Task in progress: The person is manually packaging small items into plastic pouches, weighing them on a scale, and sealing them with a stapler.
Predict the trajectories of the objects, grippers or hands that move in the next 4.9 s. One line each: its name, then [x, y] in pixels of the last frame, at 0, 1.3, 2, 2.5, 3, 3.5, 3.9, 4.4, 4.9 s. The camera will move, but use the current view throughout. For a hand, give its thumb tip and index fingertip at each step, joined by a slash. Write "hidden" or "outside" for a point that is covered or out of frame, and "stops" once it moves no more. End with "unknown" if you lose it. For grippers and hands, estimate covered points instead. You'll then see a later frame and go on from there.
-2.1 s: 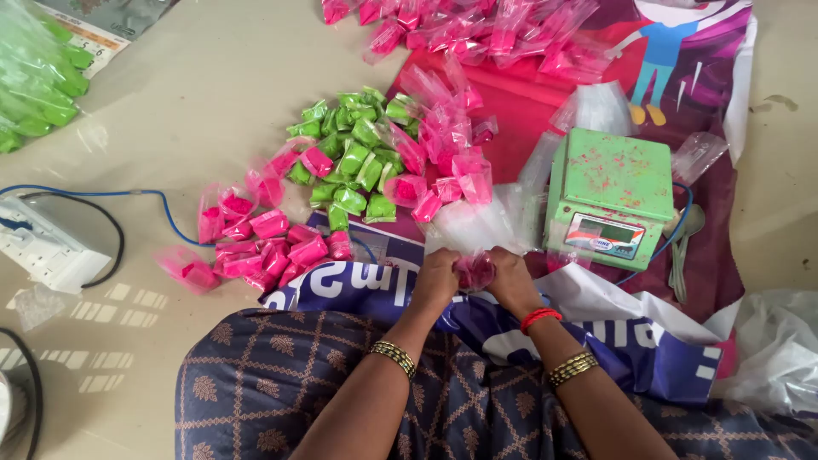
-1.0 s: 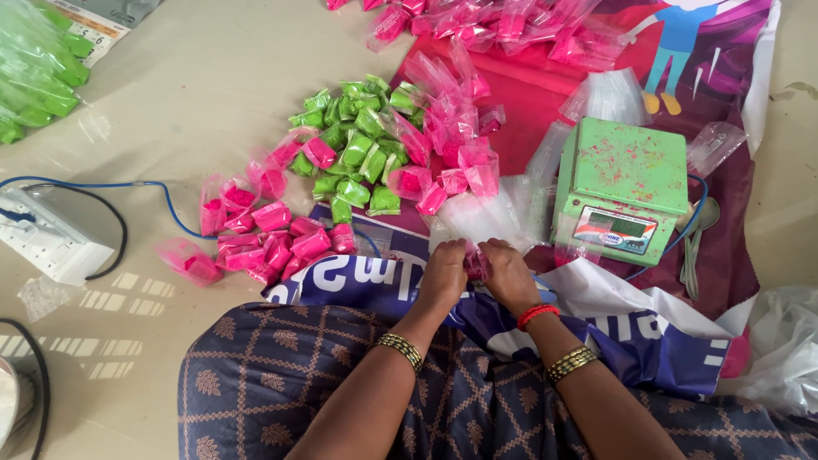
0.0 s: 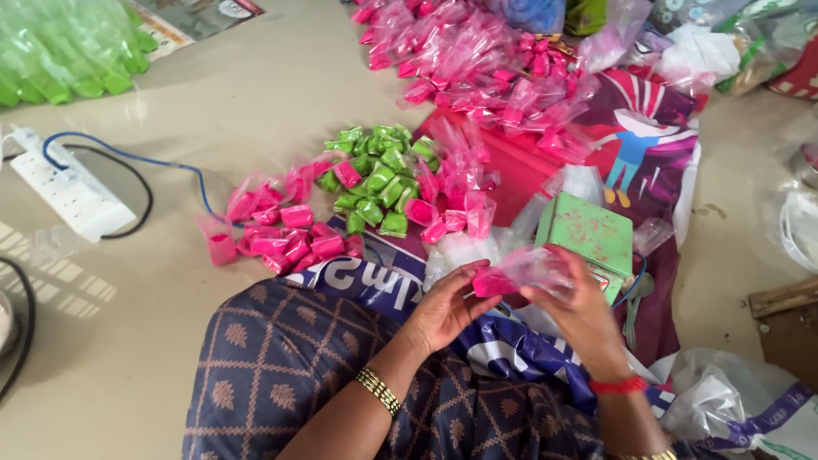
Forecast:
clear plastic pouch of pink powder: [509, 275] [520, 284] [517, 294] [529, 290] [523, 298] [517, 301] [516, 300] [514, 299] [519, 305]
left hand: [469, 271]/[486, 264] [497, 292]/[511, 275] [497, 298]/[511, 290] [523, 310]/[518, 293] [521, 309]/[509, 284] [506, 299]/[507, 289] [501, 294]/[503, 288] [501, 293]/[505, 287] [506, 300]/[510, 297]
right hand: [523, 289]/[542, 250] [544, 269]/[545, 257] [539, 283]/[537, 272] [544, 274]/[544, 264] [525, 275]/[530, 271] [512, 279]/[515, 272] [527, 285]/[525, 275] [530, 281]/[524, 274] [537, 293]/[519, 286]

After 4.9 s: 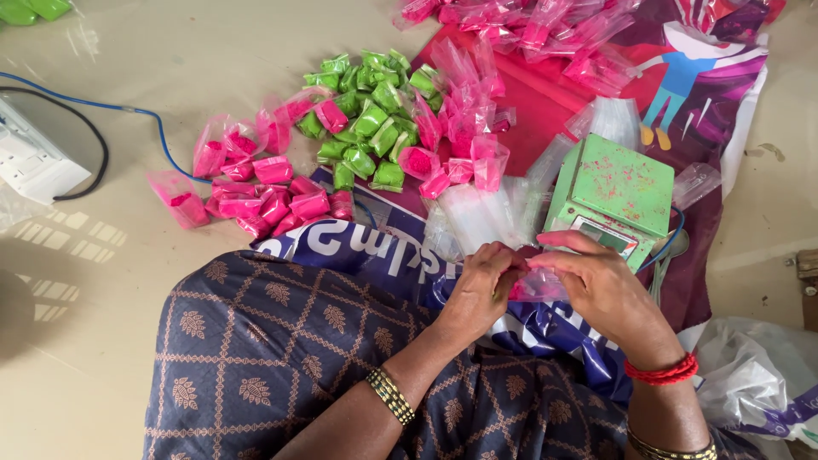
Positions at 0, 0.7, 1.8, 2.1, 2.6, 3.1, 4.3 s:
left hand: [517, 274]/[522, 270] [510, 270]/[517, 267] [534, 281]/[533, 271] [539, 292]/[530, 265] [538, 274]/[541, 256] [534, 271]/[537, 266] [517, 250]/[518, 243]
right hand: [556, 269]/[534, 260] [549, 281]/[560, 261] [573, 258]/[561, 251] [583, 256]/[567, 252] [577, 257]/[563, 253] [569, 250]/[555, 238] [557, 270]/[564, 245]

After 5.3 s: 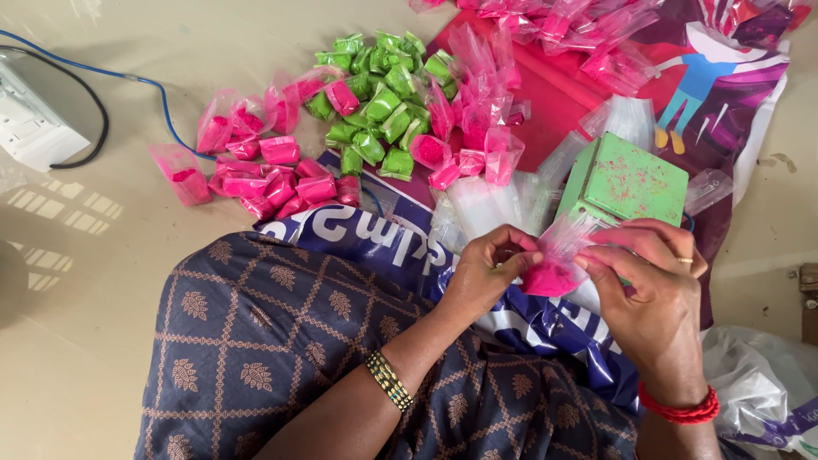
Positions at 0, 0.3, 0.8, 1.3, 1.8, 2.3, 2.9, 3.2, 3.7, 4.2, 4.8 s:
clear plastic pouch of pink powder: [553, 266] [557, 269] [556, 277] [550, 281] [546, 286] [563, 288] [571, 286] [576, 287] [573, 300] [601, 218] [605, 218]
left hand: [537, 256]/[535, 252] [551, 271]/[550, 259] [557, 273]/[557, 262] [551, 270]/[558, 263] [553, 268]/[560, 261] [558, 290]/[554, 276] [552, 284]/[550, 278] [549, 280]/[549, 275] [561, 278]/[571, 274] [590, 220]/[576, 233] [599, 222]/[602, 221]
right hand: [581, 261]/[587, 254] [581, 261]/[581, 253] [575, 264]/[579, 254] [578, 260]/[586, 250] [572, 263]/[583, 248] [595, 259]/[599, 247] [603, 255]/[609, 244] [606, 255]/[610, 244] [606, 264]/[608, 251] [612, 249]/[633, 234] [617, 250]/[635, 237]

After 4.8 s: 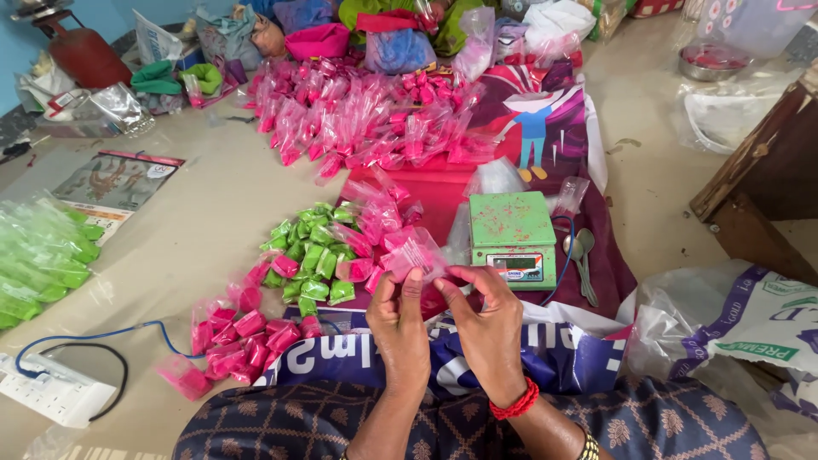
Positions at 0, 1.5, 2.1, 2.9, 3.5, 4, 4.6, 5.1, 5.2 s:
clear plastic pouch of pink powder: [422, 268] [432, 366] [445, 419] [546, 443] outside [511, 438] [452, 388] [450, 374] [448, 369]
left hand: [416, 273]/[423, 271] [428, 365]/[434, 368] [440, 418]/[446, 420] [522, 430]/[523, 435] [550, 445]/[549, 448] [497, 402]/[501, 400] [446, 356]/[448, 357] [439, 339]/[447, 330] [438, 333]/[446, 325]
right hand: [443, 284]/[452, 270] [448, 375]/[455, 350] [462, 429]/[479, 396] [554, 446]/[584, 424] outside/[603, 457] [535, 455]/[543, 428] [459, 376]/[466, 358] [470, 344]/[473, 314] [468, 338]/[465, 312]

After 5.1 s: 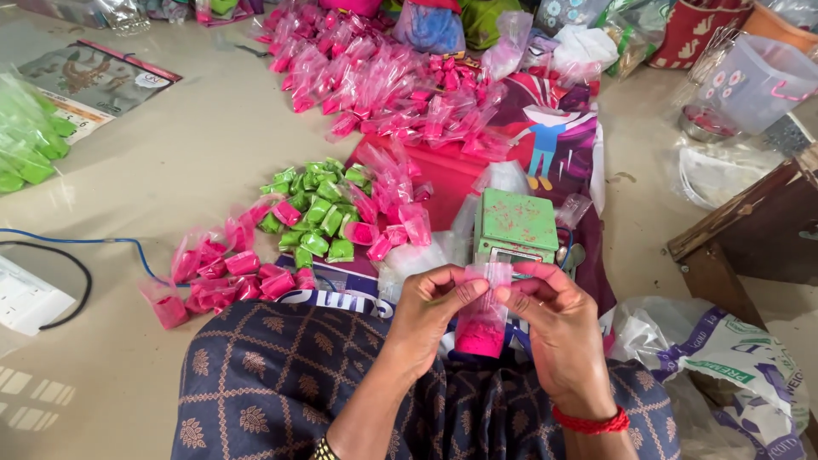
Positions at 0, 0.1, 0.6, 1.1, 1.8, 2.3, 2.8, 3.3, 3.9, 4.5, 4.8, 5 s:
clear plastic pouch of pink powder: [483, 317] [482, 312] [466, 277] [472, 275] [470, 283] [474, 291] [476, 290] [478, 289] [484, 283] [483, 283] [477, 277] [476, 279]
left hand: [479, 286]/[485, 281] [479, 281]/[484, 277] [464, 243]/[468, 240] [470, 257]/[473, 249] [466, 264]/[471, 261] [459, 265]/[472, 260] [460, 265]/[471, 266] [460, 270]/[473, 271] [477, 276]/[478, 263] [478, 276]/[480, 272] [471, 271]/[471, 272] [470, 270]/[471, 268]
right hand: [507, 294]/[514, 270] [506, 289]/[506, 268] [484, 259]/[484, 246] [491, 258]/[488, 250] [484, 266]/[481, 253] [491, 274]/[481, 263] [494, 273]/[482, 263] [500, 274]/[483, 268] [505, 275]/[486, 265] [504, 274]/[486, 264] [502, 262]/[495, 238] [494, 272]/[490, 258]

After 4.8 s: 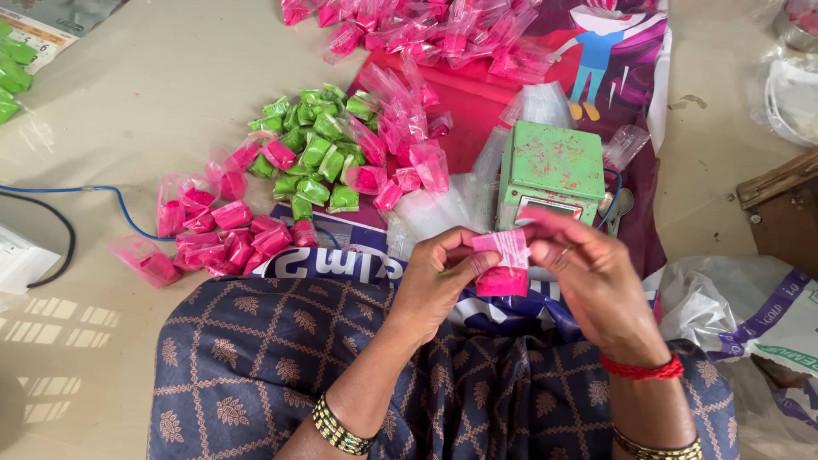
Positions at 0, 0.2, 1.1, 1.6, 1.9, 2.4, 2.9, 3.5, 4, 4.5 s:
clear plastic pouch of pink powder: [502, 267] [501, 268] [488, 257] [490, 258] [491, 255] [495, 255] [489, 255] stops
left hand: [495, 258]/[494, 257] [494, 258]/[494, 253] [477, 238]/[486, 232] [480, 237]/[487, 229] [480, 235]/[484, 231] [481, 230]/[487, 229] [476, 238]/[484, 231] [470, 237]/[485, 229] [482, 245]/[486, 228] [481, 243]/[485, 229]
right hand: [537, 252]/[528, 218] [525, 260]/[520, 241] [502, 236]/[496, 225] [509, 242]/[501, 231] [503, 238]/[503, 222] [506, 236]/[506, 226] [510, 241]/[502, 229] [520, 241]/[494, 230] [522, 245]/[494, 233] [509, 246]/[503, 224]

